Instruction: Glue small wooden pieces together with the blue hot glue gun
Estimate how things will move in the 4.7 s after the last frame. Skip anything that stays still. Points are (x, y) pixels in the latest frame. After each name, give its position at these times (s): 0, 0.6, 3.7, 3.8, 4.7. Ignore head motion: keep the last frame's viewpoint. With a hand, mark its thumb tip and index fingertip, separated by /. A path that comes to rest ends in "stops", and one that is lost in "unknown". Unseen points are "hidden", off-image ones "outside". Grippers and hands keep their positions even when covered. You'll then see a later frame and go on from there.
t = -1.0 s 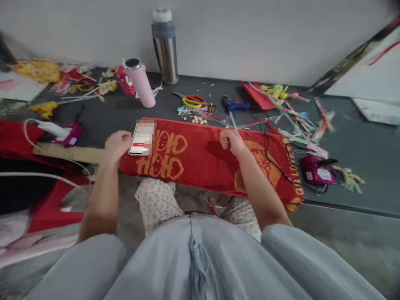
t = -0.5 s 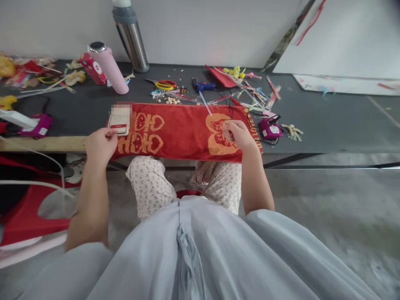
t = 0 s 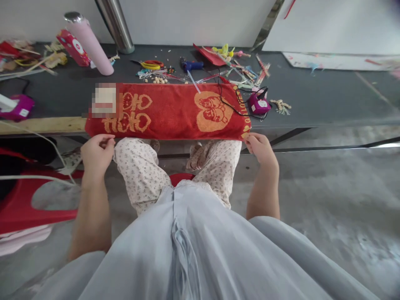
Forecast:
left hand: (112, 142)/(114, 136) (114, 157)/(115, 153) (152, 151)/(155, 152) (153, 151)/(155, 152) (164, 152)/(165, 155)
right hand: (247, 140)/(248, 143) (250, 169)/(251, 173) (177, 172)/(177, 170) (176, 166)/(177, 162) (174, 164)/(174, 161)

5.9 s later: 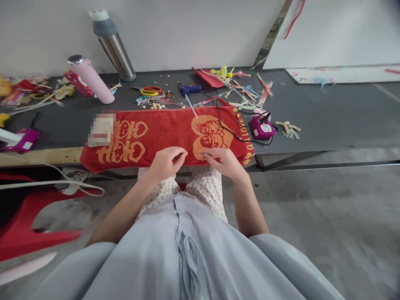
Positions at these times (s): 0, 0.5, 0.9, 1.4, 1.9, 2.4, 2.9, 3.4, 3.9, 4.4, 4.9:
left hand: (184, 155)/(186, 156) (171, 88)/(171, 95) (159, 105)/(157, 112) (143, 102)/(143, 107) (149, 106)/(150, 108) (152, 107)/(152, 110) (152, 107)/(152, 109) (152, 106)/(152, 107) (152, 106)/(152, 107) (149, 104)/(152, 107) (152, 107)/(155, 109)
right hand: (206, 156)/(198, 156) (189, 115)/(186, 117) (188, 96)/(188, 100) (195, 100)/(197, 108) (193, 101)/(195, 109) (194, 103)/(196, 109) (193, 108)/(196, 110) (193, 108)/(195, 110) (193, 108)/(195, 110) (195, 107)/(197, 109) (200, 106)/(202, 107)

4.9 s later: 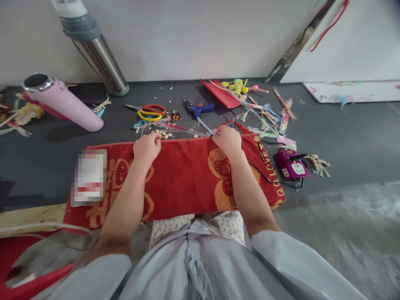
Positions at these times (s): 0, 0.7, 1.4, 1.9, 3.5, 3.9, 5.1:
left hand: (156, 140)/(159, 139) (158, 141)/(161, 141) (185, 140)/(187, 140) (185, 143)/(186, 144) (187, 144)/(187, 146) stops
right hand: (217, 136)/(217, 135) (211, 130)/(213, 138) (211, 130)/(211, 135) (212, 130)/(211, 135) (267, 130)/(263, 127) (285, 120)/(281, 119) (313, 116)/(309, 114)

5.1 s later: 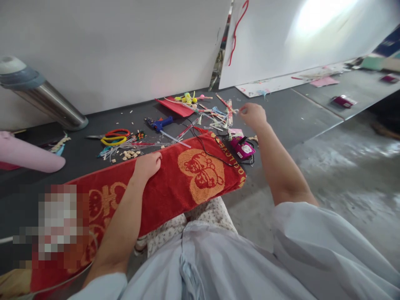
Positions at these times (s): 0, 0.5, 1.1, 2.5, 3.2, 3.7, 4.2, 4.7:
right hand: (241, 112)/(240, 111) (225, 128)/(220, 127) (218, 132)/(216, 133) (186, 143)/(187, 142) (194, 140)/(196, 138) (175, 145)/(175, 147) (167, 137)/(163, 140) (168, 144)/(164, 143)

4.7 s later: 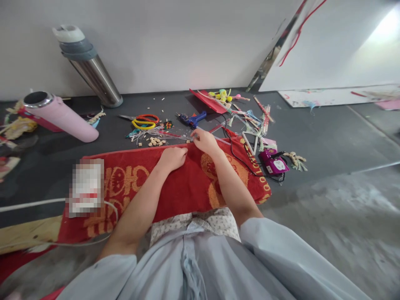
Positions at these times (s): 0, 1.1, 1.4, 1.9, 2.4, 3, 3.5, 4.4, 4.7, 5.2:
red towel with gold pattern: (177, 181) (177, 181) (177, 181) (177, 181) (176, 184) (174, 185) (174, 185) (172, 190) stops
left hand: (184, 154)/(184, 156) (183, 157)/(185, 156) (183, 158)/(185, 158) (161, 149)/(163, 146) (160, 152)/(160, 154) (159, 157)/(157, 162) (156, 163)/(158, 165) (152, 174)/(157, 175) (152, 175)/(156, 176) (154, 170)/(158, 171)
right hand: (195, 138)/(190, 137) (191, 139)/(191, 138) (190, 140)/(191, 142) (190, 140)/(191, 146) (179, 145)/(181, 148) (169, 148)/(169, 148) (172, 157)/(172, 158) (183, 164)/(183, 166) (195, 165)/(194, 166) (201, 159)/(199, 160)

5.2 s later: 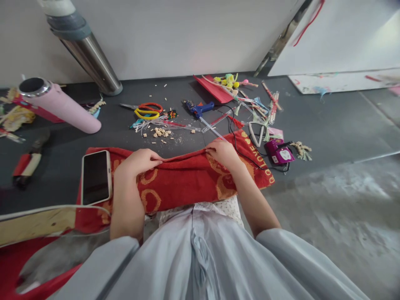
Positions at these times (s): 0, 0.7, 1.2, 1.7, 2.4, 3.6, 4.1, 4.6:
blue hot glue gun: (198, 110) (198, 110) (198, 110) (198, 110) (198, 110) (198, 99) hidden hidden
red towel with gold pattern: (178, 181) (177, 173) stops
left hand: (161, 161)/(165, 162) (158, 150)/(157, 146) (158, 150)/(157, 149) (157, 147)/(157, 148) (161, 144)/(160, 146) stops
right hand: (207, 150)/(205, 150) (210, 135)/(209, 137) (209, 138)/(209, 139) (185, 142)/(184, 144) (208, 115)/(204, 115) (210, 107)/(203, 96) unknown

